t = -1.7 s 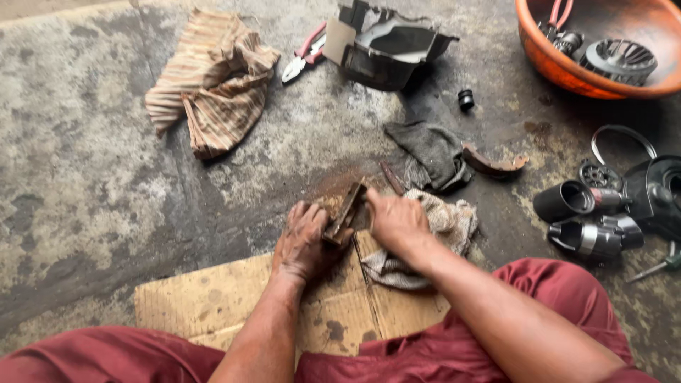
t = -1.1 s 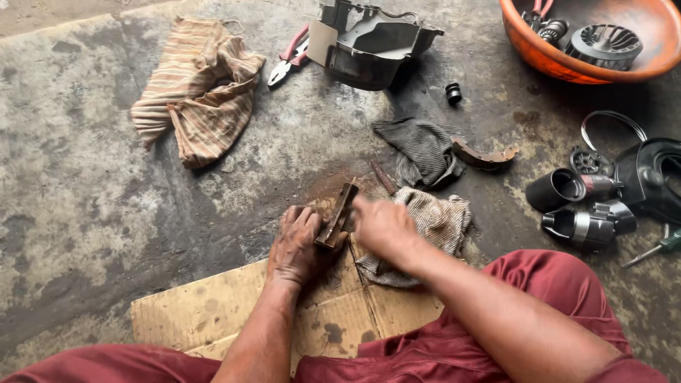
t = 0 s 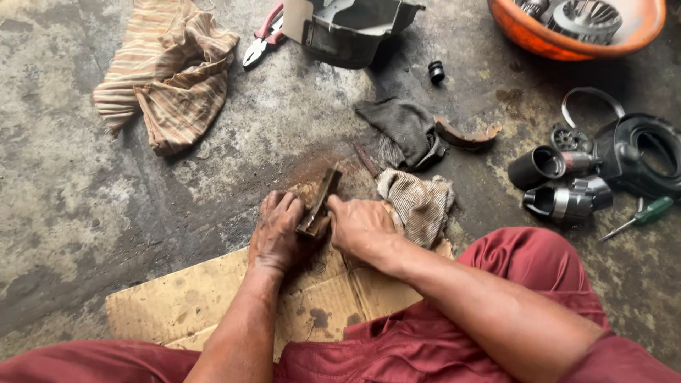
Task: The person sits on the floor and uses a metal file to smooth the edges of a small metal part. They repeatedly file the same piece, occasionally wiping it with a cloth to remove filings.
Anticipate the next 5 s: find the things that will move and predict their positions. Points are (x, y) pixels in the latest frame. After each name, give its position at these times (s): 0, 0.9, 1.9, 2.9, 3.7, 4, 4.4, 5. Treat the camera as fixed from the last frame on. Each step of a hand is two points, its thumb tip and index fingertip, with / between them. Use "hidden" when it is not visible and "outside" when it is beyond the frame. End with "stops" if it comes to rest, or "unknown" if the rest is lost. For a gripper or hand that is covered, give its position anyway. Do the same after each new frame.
flat silver metal blade: hidden hidden hidden hidden (369, 225) (360, 214) (352, 219) (344, 196)
left hand: (325, 218)/(305, 215) (326, 221)/(305, 216) (325, 222)/(303, 219) (322, 225)/(302, 216) (321, 223)/(300, 208) (326, 226)/(301, 212) (330, 226)/(303, 212) (339, 234)/(309, 211)
right hand: (339, 206)/(343, 205) (356, 198)/(350, 194) (340, 203)/(343, 211) (376, 199)/(382, 220) (358, 241)/(366, 233) (364, 223)/(364, 226) (351, 222)/(352, 232) (340, 193)/(344, 188)

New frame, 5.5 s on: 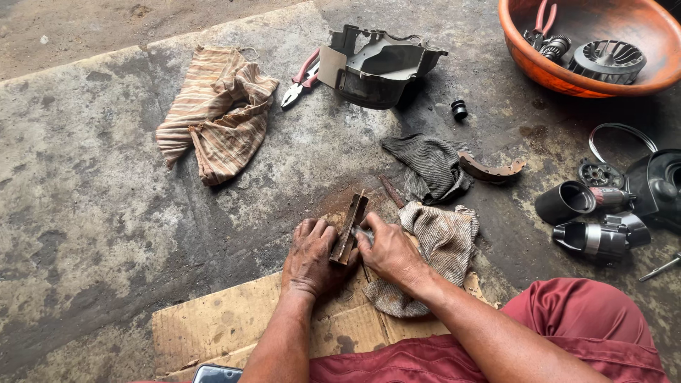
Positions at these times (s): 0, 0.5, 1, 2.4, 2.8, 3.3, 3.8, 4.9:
rusty curved brake shoe: (349, 229) (352, 210) (349, 227) stops
flat silver metal blade: (364, 233) (336, 232) (193, 367) (363, 231) (360, 244) (362, 238) stops
left hand: (355, 251)/(335, 243) (342, 257)/(336, 233) (360, 254)/(334, 238) (347, 255)/(339, 236) (345, 253)/(338, 241) (345, 253)/(337, 239) (353, 251)/(336, 242) (356, 249)/(338, 239)
right hand: (362, 233)/(365, 235) (358, 251)/(341, 240) outside/(205, 375) (363, 239)/(365, 242) (361, 241)/(365, 242) (358, 233)/(362, 231) (368, 231)/(371, 223) (368, 228)/(374, 232)

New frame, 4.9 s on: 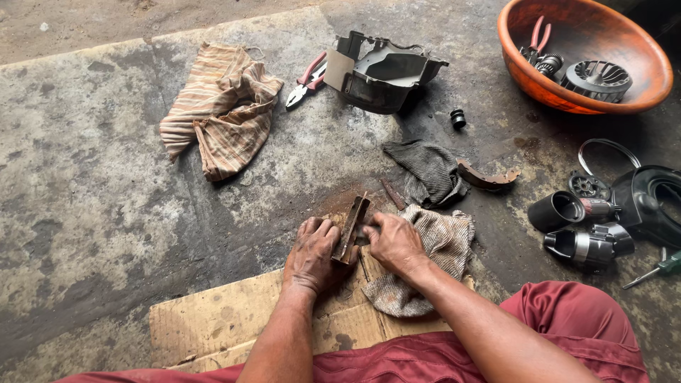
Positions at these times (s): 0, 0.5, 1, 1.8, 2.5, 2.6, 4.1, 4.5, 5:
flat silver metal blade: (364, 236) (367, 233) (367, 232) (372, 222) (377, 213) (382, 212) hidden (365, 222) (380, 202)
right hand: (367, 227)/(372, 232) (369, 221)/(372, 225) (369, 221)/(376, 227) (365, 231)/(369, 235) (367, 232)/(362, 227) (367, 231)/(364, 225) (366, 238)/(363, 237) (371, 222)/(363, 220) (369, 228)/(355, 224)

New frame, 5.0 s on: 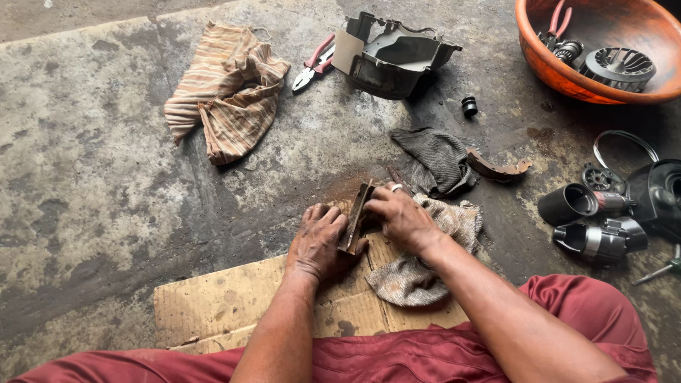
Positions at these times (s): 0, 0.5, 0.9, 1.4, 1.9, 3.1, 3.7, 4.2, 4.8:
rusty curved brake shoe: (356, 218) (355, 216) (361, 189) (347, 193) (373, 225) stops
flat silver metal blade: (389, 191) (436, 230) (451, 242) (436, 233) (420, 222) (400, 223) (419, 259) stops
thin rusty file: (395, 176) (395, 176) (395, 176) (395, 176) (395, 176) (395, 176) (403, 183) (377, 227) (379, 226)
left hand: (367, 243)/(346, 227) (360, 239)/(348, 214) (344, 213)/(356, 195) (345, 215)/(332, 223) (389, 260)/(370, 228) (374, 246)/(370, 215) stops
right hand: (377, 218)/(363, 214) (434, 228)/(430, 222) (427, 235)/(424, 229) (432, 224)/(430, 219) (396, 219)/(393, 217) (388, 217)/(387, 223) (401, 185)/(409, 179) (384, 224)/(383, 221) (384, 221)/(387, 223)

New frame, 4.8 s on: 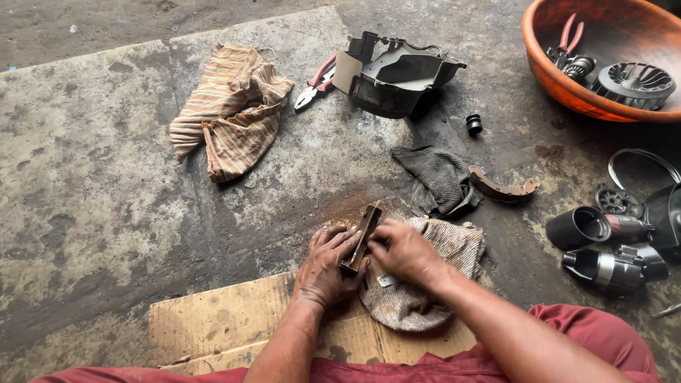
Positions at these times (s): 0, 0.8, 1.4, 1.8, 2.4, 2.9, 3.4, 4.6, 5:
thin rusty file: (371, 240) (382, 222) (373, 242) (370, 248) (378, 234) (374, 243) (370, 244) (378, 232) (381, 227)

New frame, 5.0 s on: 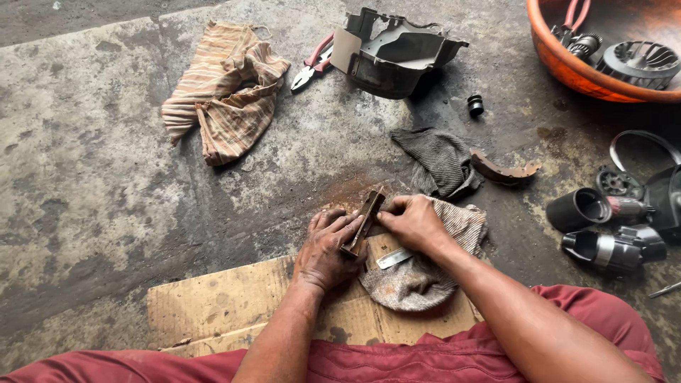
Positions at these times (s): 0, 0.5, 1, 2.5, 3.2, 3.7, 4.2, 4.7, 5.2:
rusty curved brake shoe: (362, 222) (360, 224) (361, 224) (327, 225) (338, 230) (329, 227) (331, 224) (328, 224) (324, 226)
flat silver metal blade: (395, 257) (395, 257) (395, 257) (387, 232) (358, 220) (380, 197) (378, 202) stops
thin rusty file: (380, 213) (368, 230) (378, 215) hidden (424, 215) stops
left hand: (362, 247)/(361, 216) (362, 245)/(361, 217) (361, 245)/(362, 216) (334, 230)/(315, 201) (355, 257)/(337, 208) (349, 247)/(328, 215) (343, 245)/(329, 216) (343, 240)/(331, 221) (339, 241)/(326, 224)
right hand: (377, 227)/(381, 228) (374, 227)/(378, 227) (376, 222)/(378, 224) (400, 234)/(404, 234) (366, 221)/(366, 221) (385, 199)/(382, 204) (368, 214)/(371, 214) (366, 209)/(370, 216) (375, 216)/(369, 221)

